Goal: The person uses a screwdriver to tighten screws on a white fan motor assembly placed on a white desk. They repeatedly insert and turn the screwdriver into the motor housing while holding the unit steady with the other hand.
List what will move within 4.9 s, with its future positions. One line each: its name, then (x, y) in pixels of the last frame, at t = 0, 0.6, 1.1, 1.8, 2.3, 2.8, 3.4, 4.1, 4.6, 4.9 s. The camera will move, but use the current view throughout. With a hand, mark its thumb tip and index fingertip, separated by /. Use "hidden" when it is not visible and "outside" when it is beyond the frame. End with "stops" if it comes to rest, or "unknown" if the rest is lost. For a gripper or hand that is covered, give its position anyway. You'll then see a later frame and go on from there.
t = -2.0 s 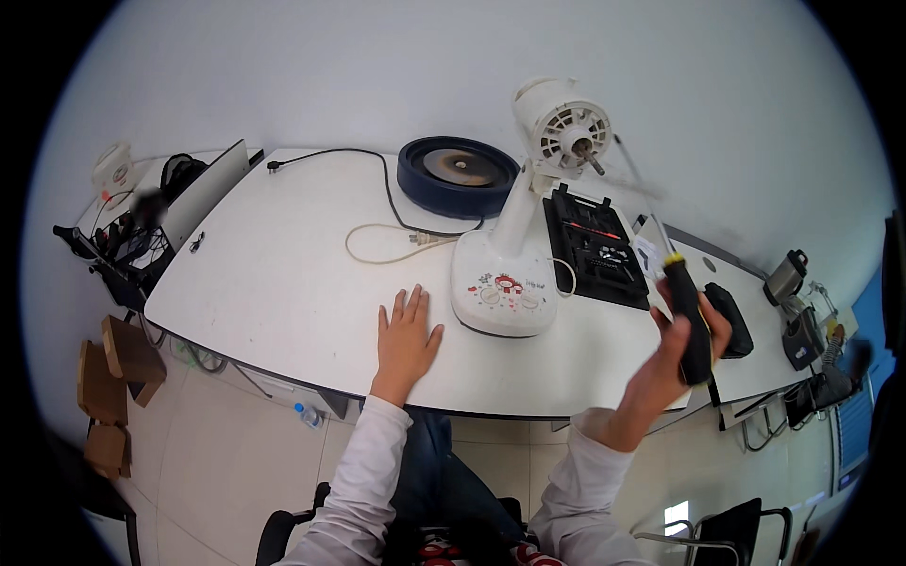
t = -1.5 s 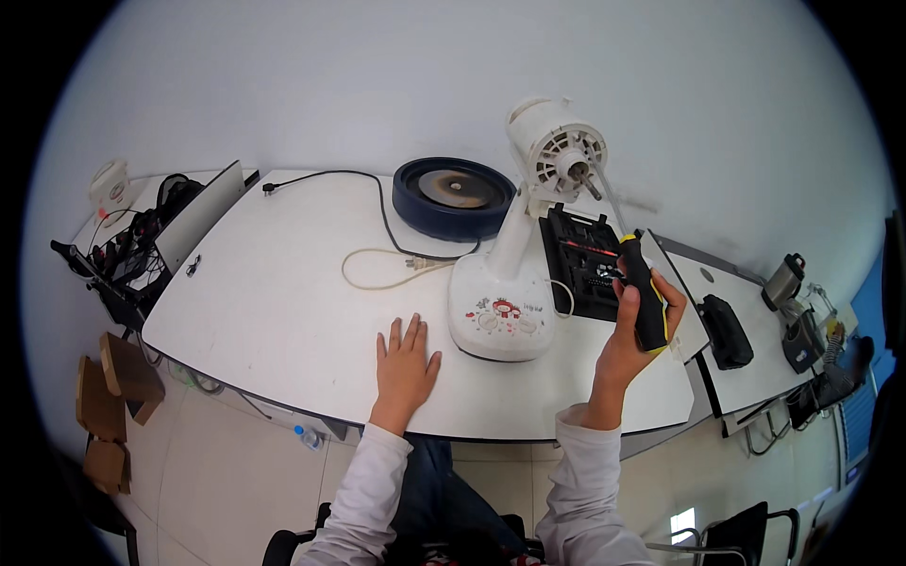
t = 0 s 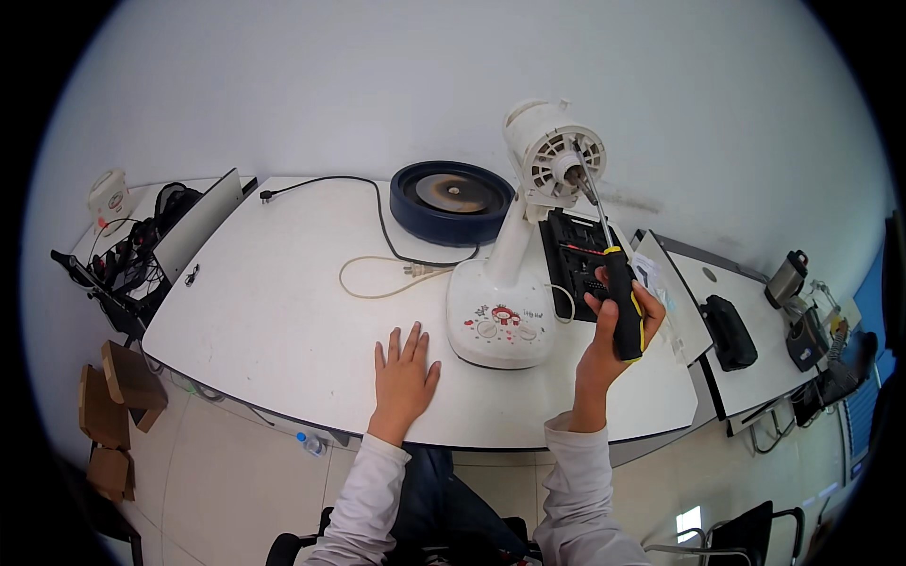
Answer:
black and yellow screwdriver: (616, 266) (621, 261) (640, 251) (647, 237) (644, 233) (637, 239) (626, 238) (632, 233) (641, 240) (646, 236)
right hand: (608, 298)/(636, 283) (602, 295)/(638, 279) (628, 283)/(678, 279) (642, 277)/(668, 247) (687, 264)/(668, 231) (632, 284)/(651, 247) (647, 311)/(625, 268) (645, 319)/(638, 284) (645, 307)/(671, 270) (642, 313)/(663, 275)

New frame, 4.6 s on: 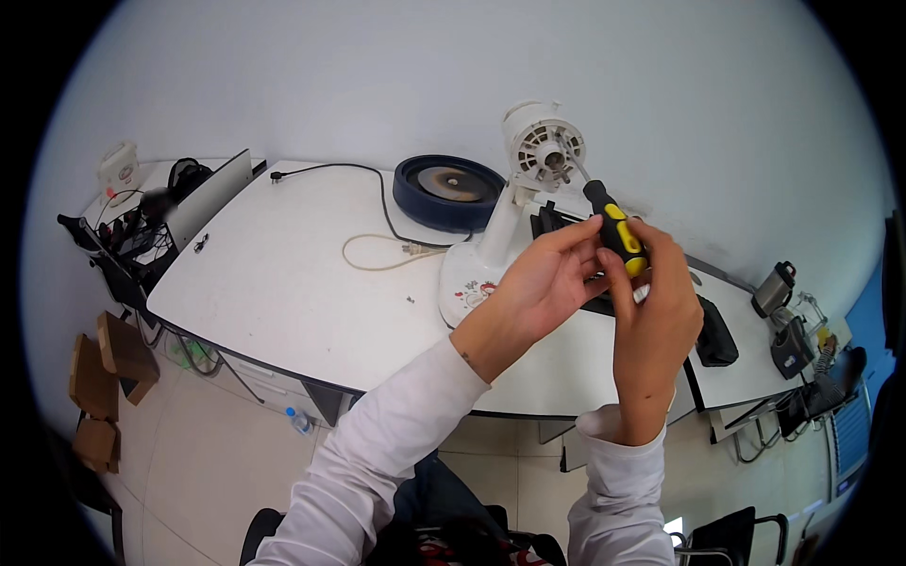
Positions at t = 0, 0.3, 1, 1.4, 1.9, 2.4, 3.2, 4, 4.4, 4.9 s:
black and yellow screwdriver: (604, 208) (606, 202) (602, 204) (595, 211) (601, 212) (603, 207) (587, 207) (584, 208) (587, 214) (581, 217)
left hand: (591, 208)/(620, 223) (595, 199)/(624, 213) (589, 203)/(619, 216) (592, 205)/(616, 218) (590, 215)/(616, 227) (592, 210)/(618, 220) (583, 193)/(609, 215) (573, 197)/(602, 217) (569, 207)/(606, 220) (577, 211)/(603, 223)
right hand: (608, 264)/(629, 232) (604, 266)/(617, 229) (605, 266)/(632, 212) (606, 281)/(598, 244) (602, 258)/(617, 235) (601, 252)/(637, 222) (597, 278)/(588, 225) (590, 276)/(580, 234) (585, 285)/(575, 247) (586, 285)/(588, 246)

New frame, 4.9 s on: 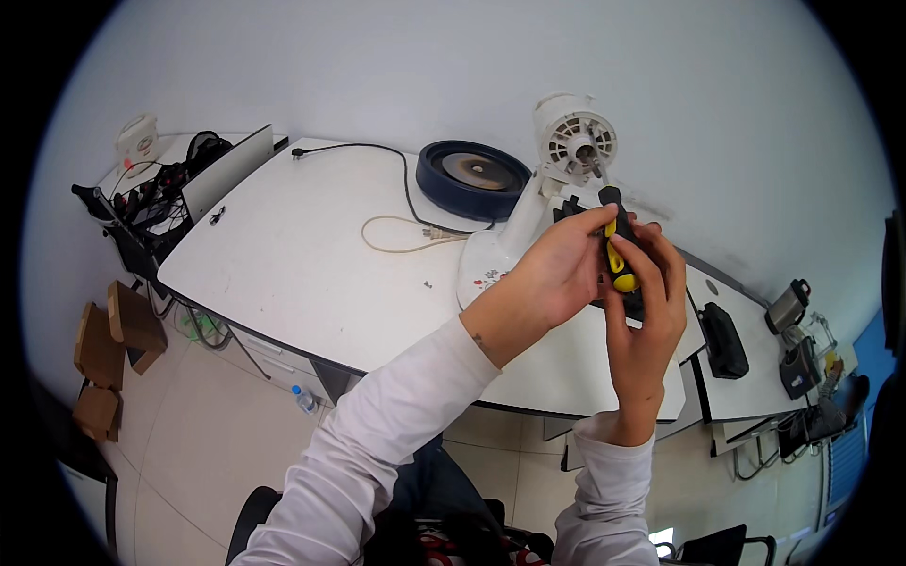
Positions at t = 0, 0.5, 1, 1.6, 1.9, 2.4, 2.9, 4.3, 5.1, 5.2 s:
black and yellow screwdriver: (613, 212) (613, 218) (613, 219) (613, 220) (612, 218) (613, 220) (612, 220) (602, 249) (472, 341) (472, 342)
small metal screw: hidden hidden hidden hidden hidden hidden hidden (583, 137) (415, 285) (416, 282)
left hand: (609, 207)/(635, 221) (610, 215)/(636, 228) (609, 218)/(636, 231) (607, 220)/(636, 233) (606, 221)/(634, 232) (609, 221)/(637, 232) (606, 223)/(636, 234) (604, 259)/(630, 264) (401, 311)/(392, 277) (414, 313)/(405, 275)
right hand: (613, 283)/(620, 242) (616, 293)/(618, 249) (617, 297)/(617, 256) (614, 300)/(612, 259) (613, 301)/(611, 259) (615, 302)/(613, 261) (614, 302)/(613, 263) (596, 338)/(600, 314) (490, 380)/(505, 355) (491, 381)/(505, 357)

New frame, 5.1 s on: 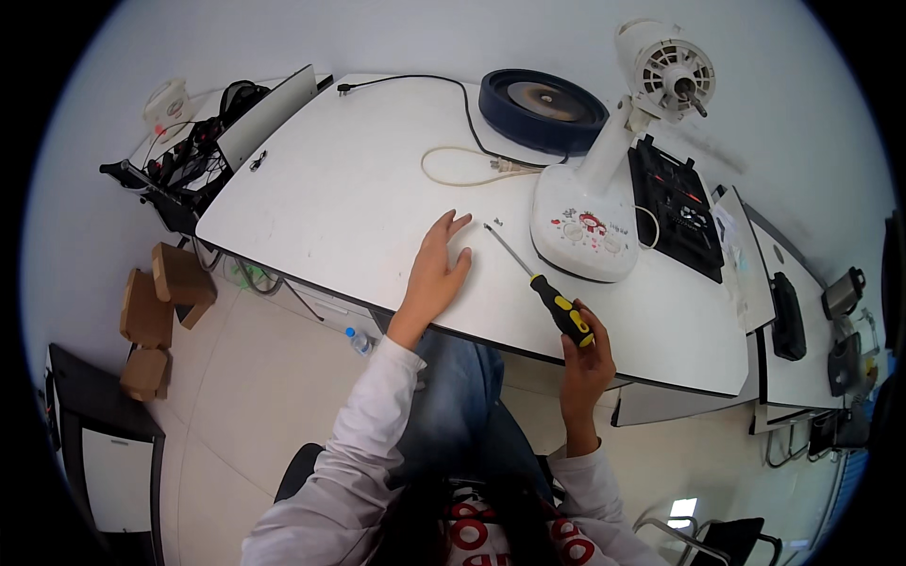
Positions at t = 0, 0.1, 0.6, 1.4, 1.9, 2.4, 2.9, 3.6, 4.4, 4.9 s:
black and yellow screwdriver: (546, 290) (546, 291) (548, 294) (753, 273) (723, 184) (720, 182) (685, 178) (669, 180) (664, 181) (689, 177)
left hand: (467, 253)/(456, 214) (481, 255)/(471, 212) (489, 263)/(482, 217) (486, 265)/(473, 219) (484, 269)/(475, 232) (485, 269)/(477, 233) unknown
right hand: (563, 335)/(581, 308) (563, 336)/(581, 310) (566, 338)/(583, 310) (770, 370)/(781, 337) (733, 262)/(762, 241) (724, 258)/(754, 239) (677, 266)/(687, 237) (655, 271)/(654, 239) (648, 270)/(643, 238) (652, 257)/(688, 233)

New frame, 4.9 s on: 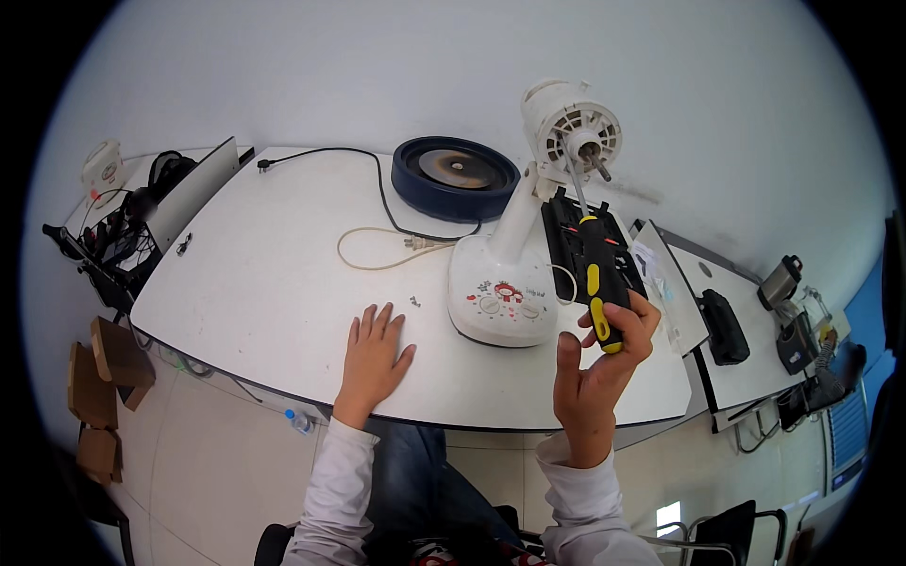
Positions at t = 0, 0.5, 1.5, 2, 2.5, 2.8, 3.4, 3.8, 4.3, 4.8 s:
black and yellow screwdriver: (595, 246) (583, 238) (588, 236) (582, 231) (576, 228) (574, 223) (581, 229) (576, 232) (562, 229) (557, 229)
right hand: (565, 328)/(597, 302) (554, 306)/(617, 286) (563, 306)/(601, 300) (548, 300)/(575, 291) (541, 305)/(553, 289) (555, 303)/(543, 293) (565, 306)/(584, 280) (553, 308)/(586, 280) (534, 316)/(537, 281) (540, 320)/(535, 292)

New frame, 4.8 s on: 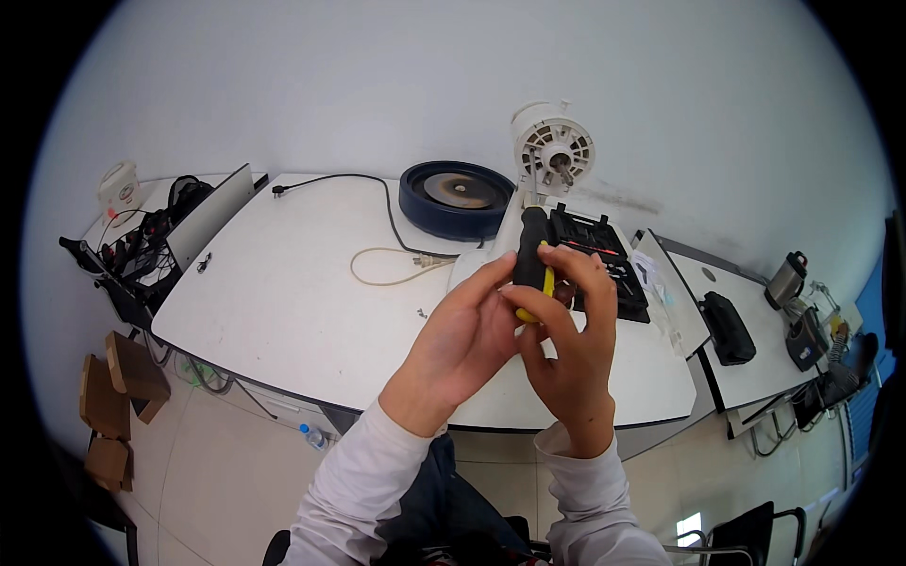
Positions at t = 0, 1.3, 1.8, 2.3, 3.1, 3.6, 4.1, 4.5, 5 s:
right hand: (525, 315)/(514, 287) (512, 312)/(525, 287) (519, 315)/(520, 301) (520, 318)/(517, 307) (516, 323)/(513, 312) (517, 322)/(515, 312) (534, 315)/(520, 296) stops

